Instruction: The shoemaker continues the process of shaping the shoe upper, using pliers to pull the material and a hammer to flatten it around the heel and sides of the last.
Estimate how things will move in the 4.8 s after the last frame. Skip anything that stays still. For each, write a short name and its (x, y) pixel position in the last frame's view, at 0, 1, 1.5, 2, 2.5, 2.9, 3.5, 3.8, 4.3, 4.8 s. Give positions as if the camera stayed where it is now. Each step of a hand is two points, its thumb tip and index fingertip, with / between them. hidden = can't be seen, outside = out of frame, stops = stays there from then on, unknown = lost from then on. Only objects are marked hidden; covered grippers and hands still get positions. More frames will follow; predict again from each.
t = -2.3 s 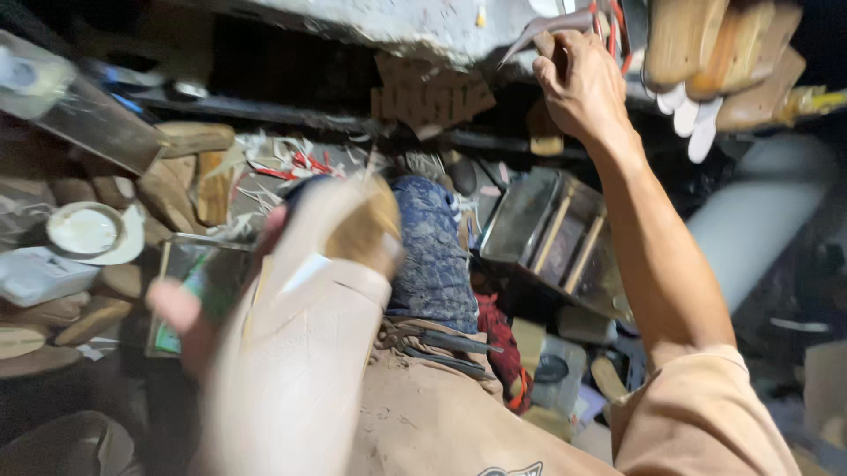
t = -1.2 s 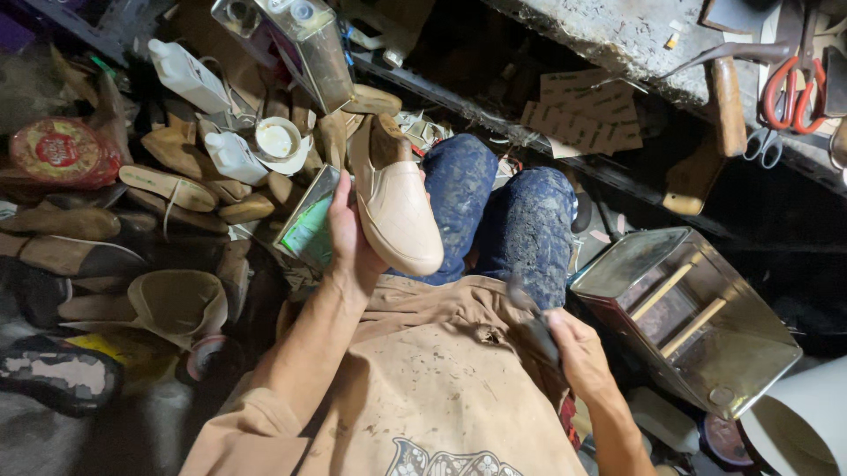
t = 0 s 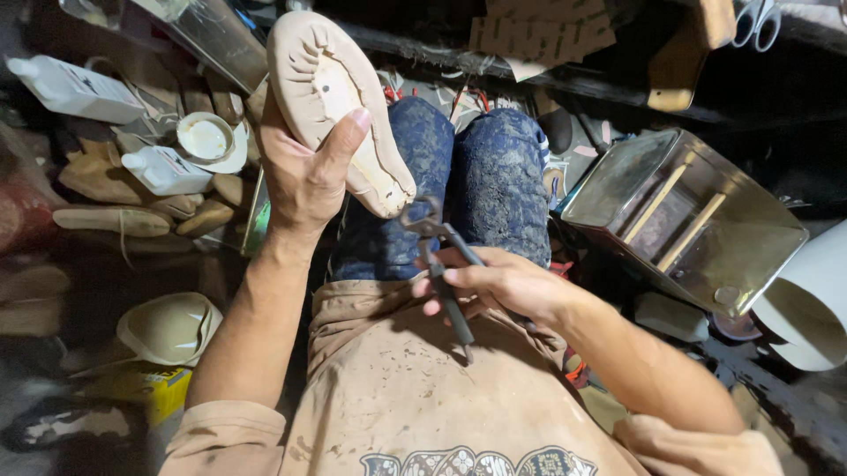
beige shoe on wooden last: (337, 112) (323, 135) (310, 141) (353, 139) (422, 147) (386, 124) (430, 116) (448, 123) (373, 120) (337, 164)
dark metal pincer pliers: (443, 262) (607, 26) outside (442, 218) (503, 242) (470, 201) (513, 226) (530, 234) (492, 206) outside
wooden-handled cobbler's hammer: (716, 19) (716, 19) (716, 19) (716, 19) (716, 19) (716, 19) (716, 19) (716, 19) (716, 19) outside
left hand: (364, 123)/(323, 78) (317, 135)/(269, 91) (232, 126)/(282, 48) (302, 128)/(351, 59) (410, 171)/(443, 104) (354, 97)/(402, 56) (412, 131)/(445, 79) (436, 146)/(462, 92) (336, 92)/(387, 53) (355, 176)/(343, 114)
right hand: (451, 286)/(424, 278) (537, 75)/(535, 9) outside (444, 244)/(417, 237) (501, 265)/(499, 295) (475, 239)/(451, 241) (507, 246)/(489, 262) (522, 246)/(501, 266) (483, 226)/(463, 224) outside

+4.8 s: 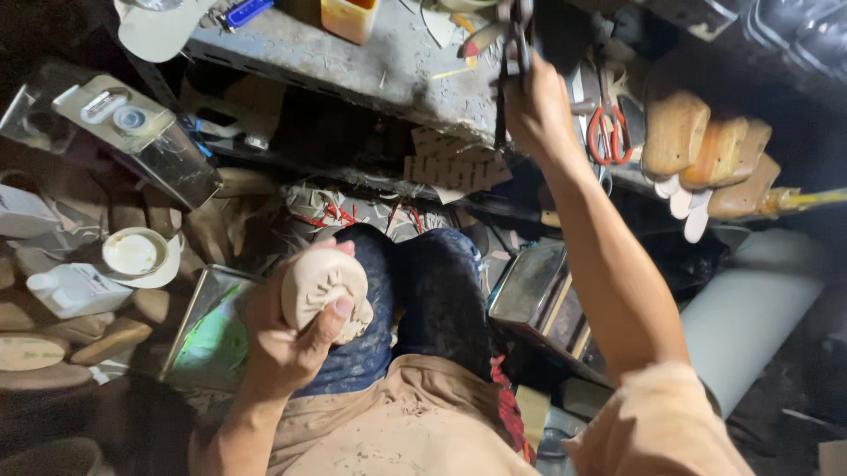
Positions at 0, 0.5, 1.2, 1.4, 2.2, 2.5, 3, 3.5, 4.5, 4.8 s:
beige shoe on wooden last: (327, 294) (429, 295) (419, 287) (420, 290) (415, 291) (419, 290) (423, 300) (419, 301) (436, 293) (481, 294)
dark metal pincer pliers: (513, 59) (471, 394) stops
wooden-handled cobbler's hammer: (560, 139) (565, 132) (578, 298) (557, 309) (562, 263) (543, 271) (608, 331) (577, 307) (554, 293) (545, 296)
left hand: (344, 303)/(332, 252) (453, 328)/(467, 283) (495, 290)/(467, 280) (489, 296)/(466, 279) (485, 298)/(462, 280) (485, 298)/(464, 278) (495, 311)/(470, 287) (488, 315)/(472, 287) (495, 311)/(480, 290) (511, 320)/(499, 288)
right hand: (517, 89)/(507, 88) (555, 201)/(558, 198) (563, 299)/(550, 317) (539, 313)/(536, 302) (527, 285)/(530, 313) (534, 287)/(527, 301) (556, 330)/(551, 348) (547, 312)/(538, 317) (541, 307)/(537, 336) (536, 311)/(527, 326)

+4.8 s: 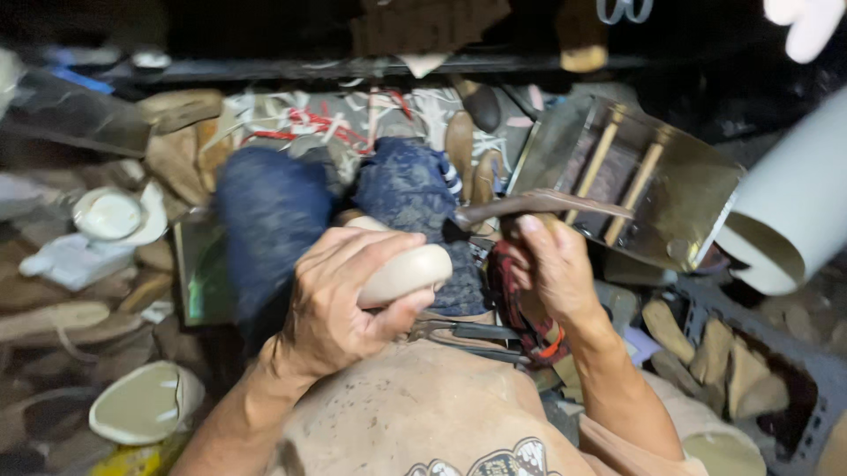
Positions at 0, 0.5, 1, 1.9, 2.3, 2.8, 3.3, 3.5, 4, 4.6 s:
beige shoe on wooden last: (394, 264) (371, 317) (340, 304) (325, 307) (307, 304) (296, 297) (267, 348) (304, 333) (365, 262) (357, 267)
wooden-handled cobbler's hammer: (536, 209) (562, 455) (499, 357) (498, 304) (475, 317) (468, 291) (464, 267) (531, 234) (538, 243) (425, 237)
left hand: (437, 298)/(425, 246) (417, 363)/(404, 308) (398, 339)/(390, 291) (363, 334)/(344, 294) (333, 337)/(324, 294) (303, 339)/(302, 299) (271, 412)/(262, 344) (429, 435)/(293, 357) (349, 327)/(311, 280) (350, 327)/(311, 285)
right hand: (524, 230)/(514, 250) outside/(594, 466) (511, 363)/(508, 351) (492, 321)/(506, 334) (443, 334)/(439, 337) (427, 310)/(429, 359) (451, 278)/(446, 328) (519, 252)/(509, 266) (521, 252)/(508, 267) (407, 257)/(410, 252)

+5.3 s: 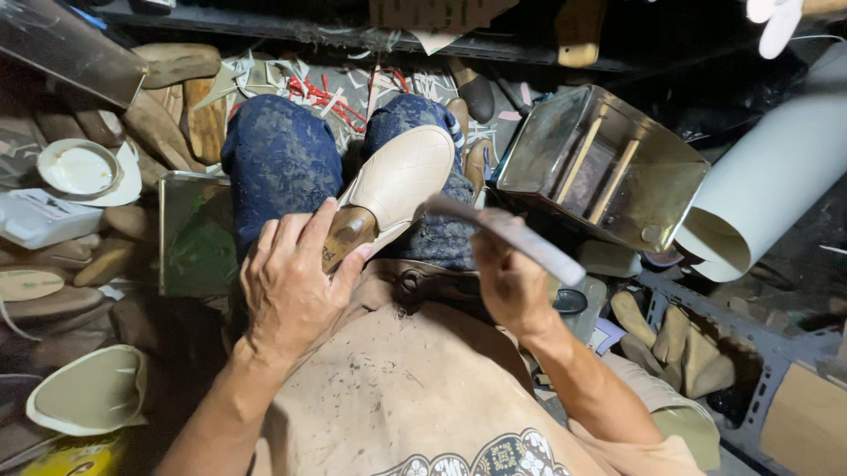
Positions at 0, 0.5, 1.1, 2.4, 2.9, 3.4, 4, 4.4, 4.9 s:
beige shoe on wooden last: (388, 196) (380, 204) (343, 186) (367, 208) (362, 215) (411, 205) (411, 191) (412, 180) (382, 183)
wooden-handled cobbler's hammer: (506, 234) (548, 145) outside (544, 183) (517, 195) (551, 161) (682, 348) (550, 272) (577, 216)
left hand: (372, 252)/(334, 208) (368, 265)/(323, 208) (322, 268)/(270, 236) (436, 213)/(371, 187) (436, 208)/(373, 165) (426, 264)/(360, 150) (457, 224)/(401, 129) (457, 226)/(416, 120) (435, 225)/(388, 121)
right hand: (478, 249)/(475, 252) (510, 151)/(498, 140) (481, 26)/outside (534, 207)/(525, 211) (513, 215)/(499, 211) (535, 182)/(536, 201) (628, 320)/(641, 348) (524, 256)/(534, 242) (536, 226)/(548, 207)

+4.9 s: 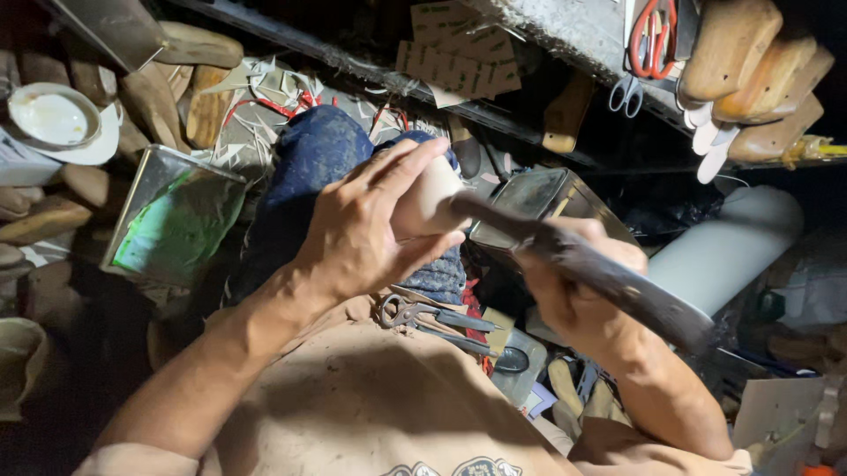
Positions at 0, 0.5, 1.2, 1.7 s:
beige shoe on wooden last: (426, 198) (392, 210) (289, 223) (289, 224)
wooden-handled cobbler's hammer: (576, 262) (557, 241) (428, 239) (422, 261)
left hand: (465, 243)/(442, 149) (421, 263)/(395, 162) (218, 211)/(244, 181) (219, 213)/(246, 193)
right hand: (538, 265)/(548, 253) (535, 265)/(540, 274) (408, 259)/(412, 295) (372, 272)/(376, 295)

